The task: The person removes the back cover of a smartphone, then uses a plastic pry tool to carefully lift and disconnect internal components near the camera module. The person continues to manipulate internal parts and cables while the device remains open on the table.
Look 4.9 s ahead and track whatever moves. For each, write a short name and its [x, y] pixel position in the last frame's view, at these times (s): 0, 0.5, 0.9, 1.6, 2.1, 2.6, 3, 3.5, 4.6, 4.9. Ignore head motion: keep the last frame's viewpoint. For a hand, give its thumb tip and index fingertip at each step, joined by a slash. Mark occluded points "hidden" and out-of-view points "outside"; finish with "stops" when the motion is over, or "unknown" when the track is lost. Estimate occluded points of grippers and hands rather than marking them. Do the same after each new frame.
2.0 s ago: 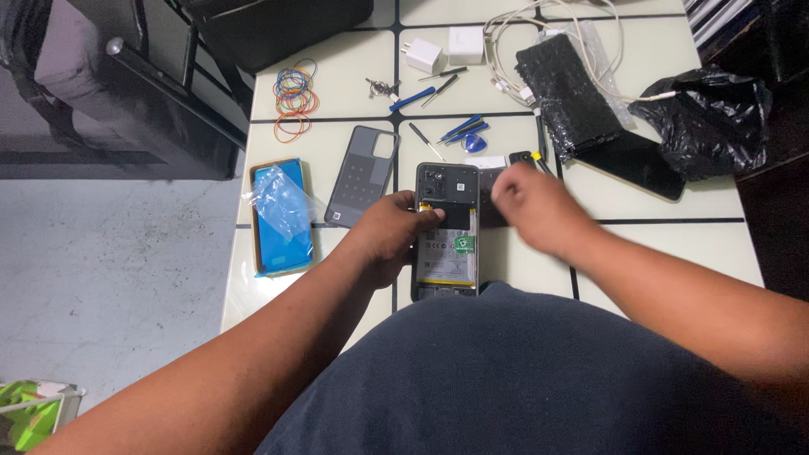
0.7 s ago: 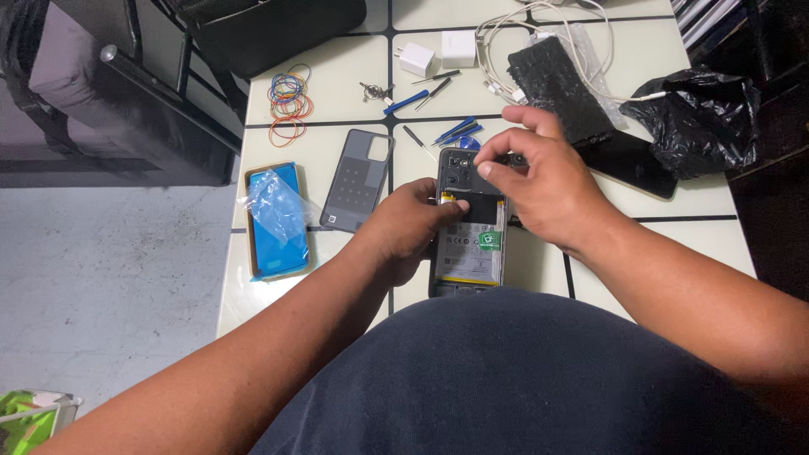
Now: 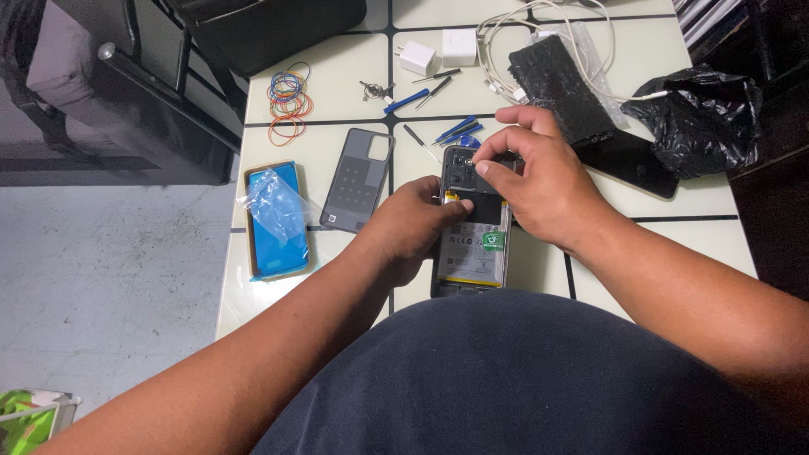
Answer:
opened smartphone with exposed battery: [473, 225] [470, 220] [470, 222] [439, 199] [431, 173] [424, 134] [436, 137] [462, 168] [467, 187] [473, 202]
left hand: [470, 203]/[468, 199] [472, 201]/[468, 185] [473, 205]/[467, 185] [426, 175]/[430, 178] [415, 151]/[418, 153] [406, 112]/[413, 115] [418, 116]/[423, 120] [447, 143]/[449, 147] [459, 163]/[459, 164] [465, 178]/[466, 174]
right hand: [481, 170]/[481, 161] [481, 165]/[486, 155] [485, 163]/[487, 155] [536, 172]/[537, 162] [540, 203]/[540, 191] [518, 178]/[514, 164] [495, 180]/[499, 154] [475, 184]/[480, 165] [489, 190]/[496, 187] [497, 171]/[504, 168]

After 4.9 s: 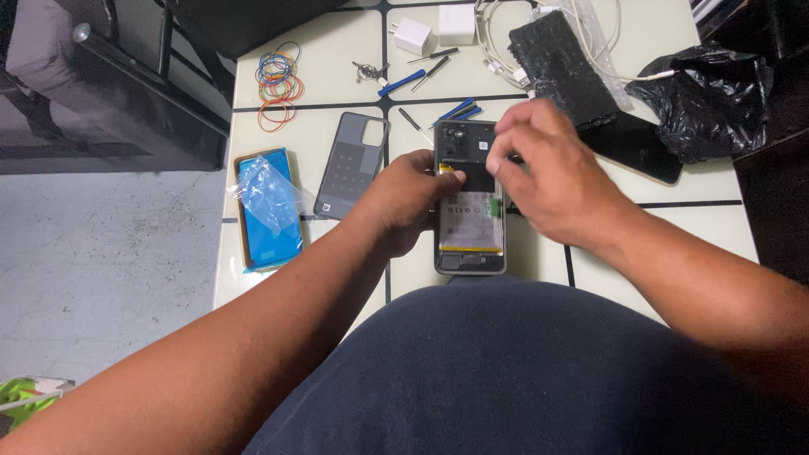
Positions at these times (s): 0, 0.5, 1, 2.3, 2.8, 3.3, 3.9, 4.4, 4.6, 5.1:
opened smartphone with exposed battery: [470, 198] [481, 209] stops
left hand: [463, 174]/[464, 171] [476, 186]/[475, 178] [479, 191]/[477, 180] [479, 194]/[478, 181] [481, 194]/[479, 181] [481, 196]/[480, 183] [478, 195]/[478, 182] [480, 199]/[477, 188] [481, 199]/[478, 188] [483, 196]/[480, 181]
right hand: [494, 166]/[501, 164] [497, 162]/[505, 154] [494, 160]/[503, 150] [500, 153]/[498, 134] [499, 157]/[497, 135] [495, 155]/[492, 139] [500, 148]/[494, 133] [491, 166]/[493, 158] [494, 163]/[500, 156] [497, 160]/[502, 150]

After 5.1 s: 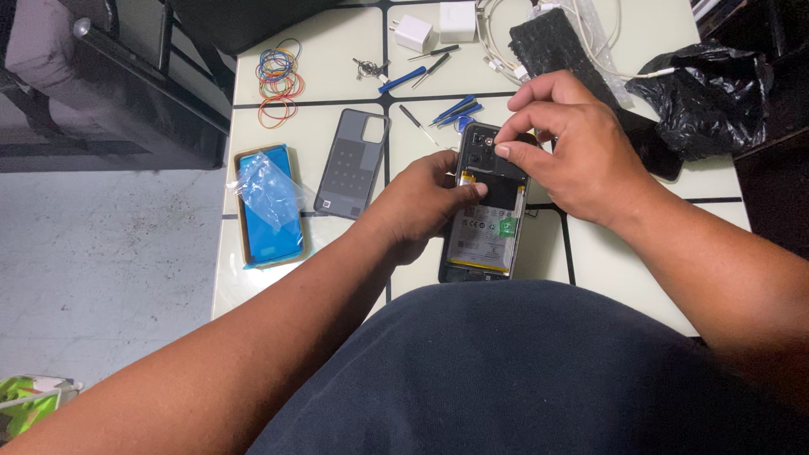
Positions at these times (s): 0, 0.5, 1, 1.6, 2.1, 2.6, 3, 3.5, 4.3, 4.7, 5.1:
opened smartphone with exposed battery: [487, 206] [486, 206] [487, 205] [486, 205] [484, 208] [481, 206] [482, 193] [483, 190] [446, 182] [400, 201] [414, 210]
left hand: [486, 188]/[483, 173] [486, 190]/[484, 173] [488, 192]/[486, 176] [487, 191]/[485, 174] [486, 193]/[483, 178] [486, 190]/[485, 174] [483, 180]/[476, 155] [483, 175]/[477, 151] [436, 162]/[438, 156] [389, 181]/[392, 174] [405, 189]/[408, 185]
right hand: [501, 151]/[506, 141] [505, 153]/[514, 135] [506, 156]/[506, 145] [509, 150]/[513, 140] [504, 159]/[499, 144] [499, 154]/[504, 143] [501, 139]/[514, 125] [501, 127]/[509, 111] [539, 109]/[538, 109] [515, 176]/[509, 169] [496, 160]/[492, 149]

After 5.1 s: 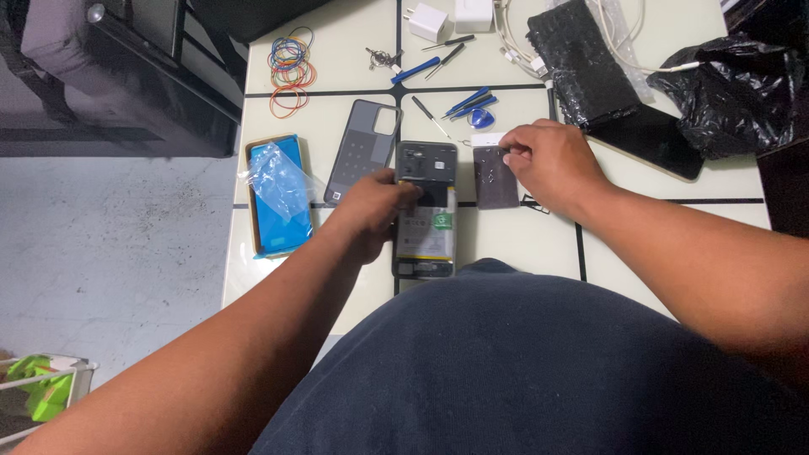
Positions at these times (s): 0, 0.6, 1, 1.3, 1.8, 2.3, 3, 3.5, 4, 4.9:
opened smartphone with exposed battery: [426, 210] [442, 217] [454, 213] [467, 214] [474, 218] [475, 215] [476, 211] [479, 211] [423, 207] [425, 220]
left hand: [419, 188]/[421, 185] [439, 196]/[439, 193] [452, 194]/[450, 184] [469, 195]/[467, 184] [480, 201]/[479, 195] [481, 202]/[477, 191] [481, 197]/[469, 179] [482, 198]/[475, 185] [415, 183]/[418, 178] [421, 199]/[421, 195]
right hand: [510, 161]/[506, 150] [497, 152]/[497, 149] [497, 127]/[497, 130] [485, 135]/[486, 131] [487, 148]/[486, 144] [489, 149]/[495, 131] [494, 142]/[494, 133] [497, 140]/[495, 129] [519, 157]/[515, 148] [493, 159]/[494, 156]

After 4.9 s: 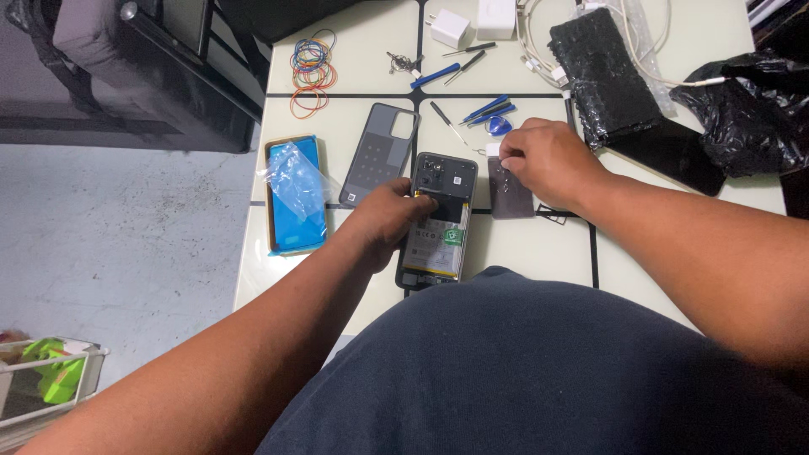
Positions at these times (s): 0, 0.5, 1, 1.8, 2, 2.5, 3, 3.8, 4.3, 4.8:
opened smartphone with exposed battery: [437, 222] [459, 219] [479, 219] [482, 220] [482, 218] [485, 225] stops
left hand: [433, 201]/[434, 197] [459, 199]/[457, 187] [487, 200]/[485, 187] [492, 205]/[482, 189] [493, 206]/[481, 188] [489, 214]/[484, 188] [490, 215]/[487, 197] stops
right hand: [507, 163]/[508, 159] [500, 139]/[504, 138] [488, 162]/[494, 156] [491, 166]/[494, 152] [493, 163]/[492, 144] [494, 171]/[484, 164] [494, 176]/[486, 167] [503, 169]/[487, 155] [498, 172]/[488, 160] [506, 166]/[490, 154]

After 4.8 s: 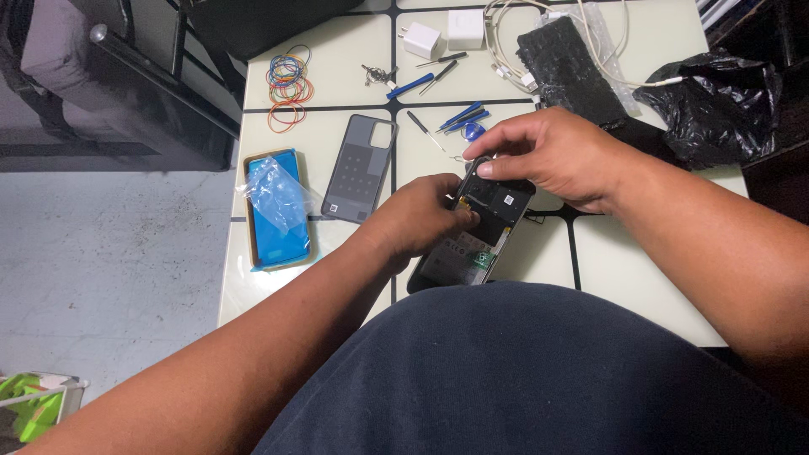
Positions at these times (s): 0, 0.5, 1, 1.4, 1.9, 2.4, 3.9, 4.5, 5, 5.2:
opened smartphone with exposed battery: [470, 230] [467, 229] [399, 207] [408, 210] [414, 218] [453, 211] [463, 208] stops
left hand: [475, 219]/[473, 202] [473, 216]/[471, 201] [385, 188]/[388, 184] [394, 188]/[397, 190] [403, 196]/[407, 197] [445, 195]/[448, 183] [461, 191]/[458, 178] stops
right hand: [483, 171]/[467, 159] [475, 174]/[465, 161] [511, 171]/[508, 164] [484, 179]/[480, 171] [481, 186]/[479, 179] [443, 173]/[445, 170] [453, 168]/[454, 159] [453, 171]/[454, 163] [453, 168]/[461, 162] [454, 171]/[464, 164]

